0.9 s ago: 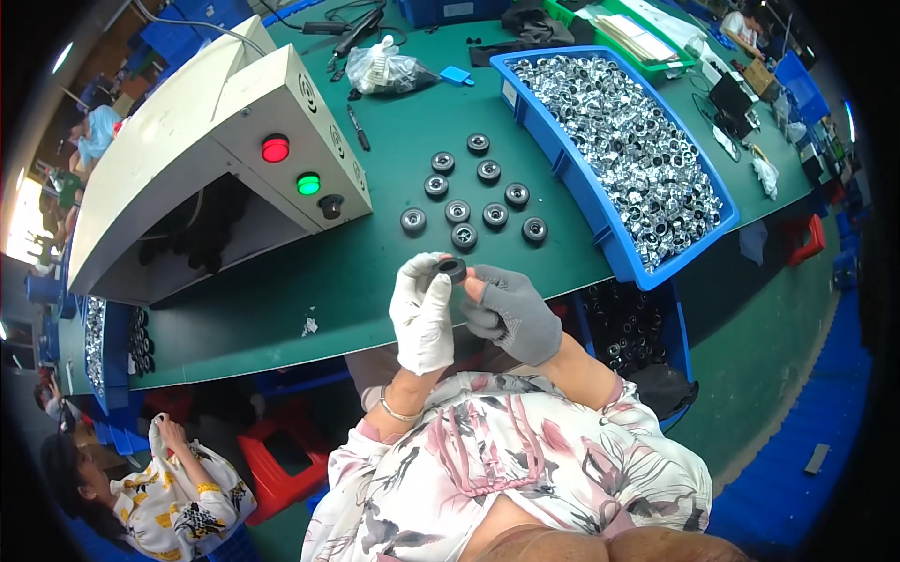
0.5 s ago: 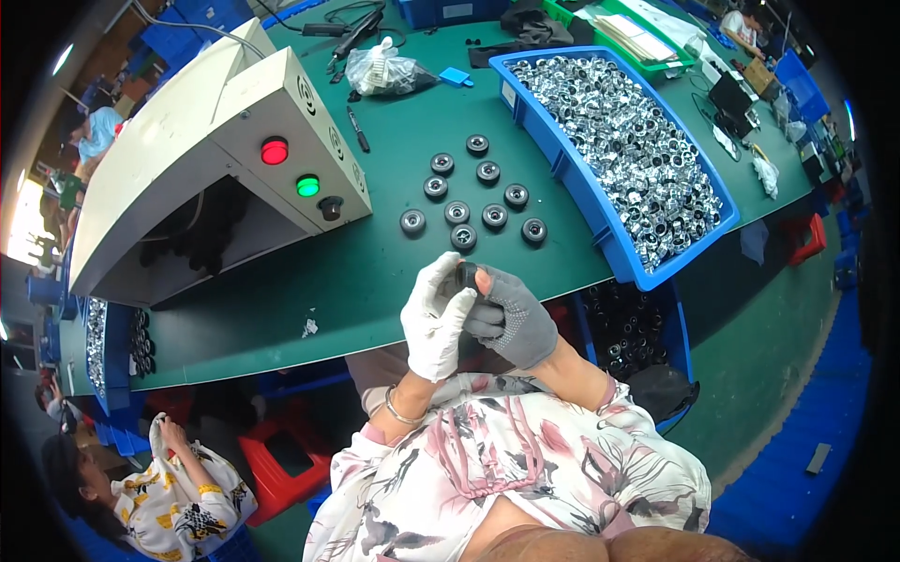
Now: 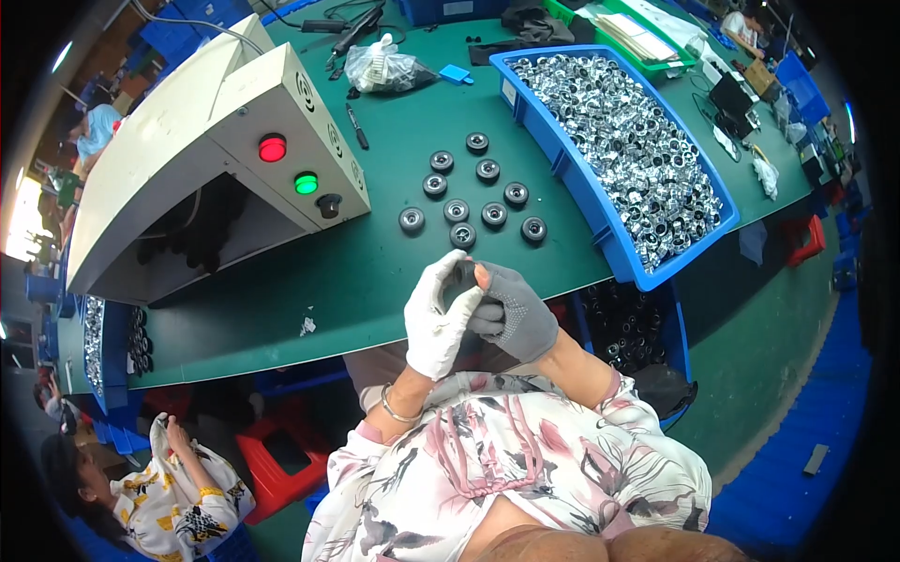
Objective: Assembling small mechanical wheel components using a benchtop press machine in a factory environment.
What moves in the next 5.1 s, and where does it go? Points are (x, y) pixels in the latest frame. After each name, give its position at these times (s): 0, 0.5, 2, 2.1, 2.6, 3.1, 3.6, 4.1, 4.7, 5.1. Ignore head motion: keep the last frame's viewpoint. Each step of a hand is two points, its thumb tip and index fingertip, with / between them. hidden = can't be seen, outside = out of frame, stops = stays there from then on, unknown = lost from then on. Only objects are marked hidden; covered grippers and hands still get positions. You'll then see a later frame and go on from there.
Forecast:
black rubber tire: (463, 275) (430, 278) (444, 278) (446, 283) (443, 288) (435, 284) (440, 279) stops
chrome wheel hub: hidden (486, 274) (448, 287) (445, 294) (445, 294) (443, 289) (440, 283) (442, 283) (447, 280) (448, 277)
left hand: (479, 295)/(460, 255) (445, 291)/(426, 253) (451, 294)/(440, 267) (453, 297)/(441, 269) (450, 304)/(439, 280) (442, 286)/(431, 278) (443, 286)/(432, 267) (454, 284)/(443, 272) (454, 283)/(444, 264) (449, 284)/(443, 264)
right hand: (482, 268)/(471, 283) (485, 285)/(469, 265) (461, 286)/(457, 263) (457, 291)/(455, 270) (456, 297)/(455, 278) (452, 299)/(448, 278) (458, 287)/(451, 264) (467, 289)/(455, 274) (469, 277)/(455, 259) (463, 283)/(451, 266)

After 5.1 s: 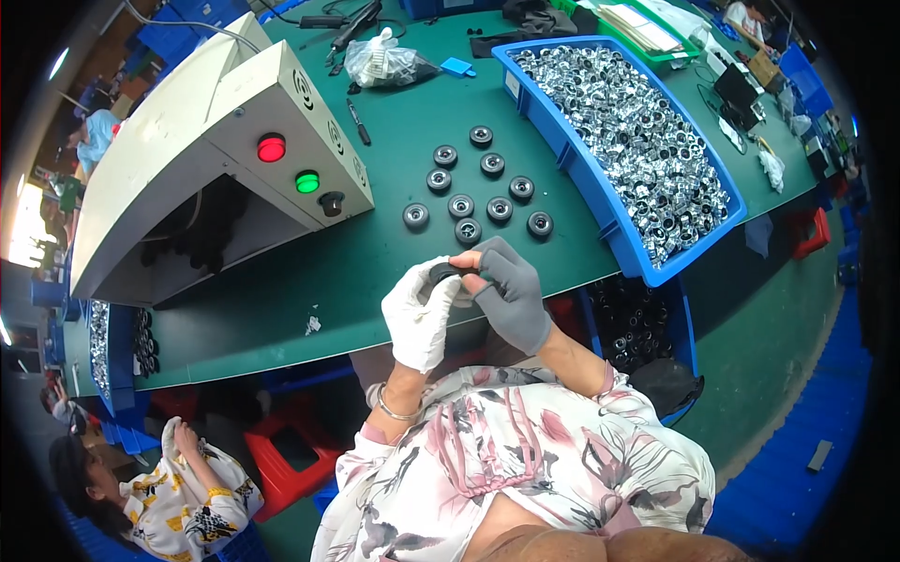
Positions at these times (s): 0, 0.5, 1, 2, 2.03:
left hand: (455, 280)/(449, 261) (458, 277)/(447, 256) (445, 279)/(432, 246) (473, 281)/(452, 255) (474, 279)/(448, 255)
right hand: (469, 280)/(457, 262) (465, 272)/(457, 249) (458, 301)/(458, 257) (470, 286)/(463, 253) (471, 284)/(463, 251)

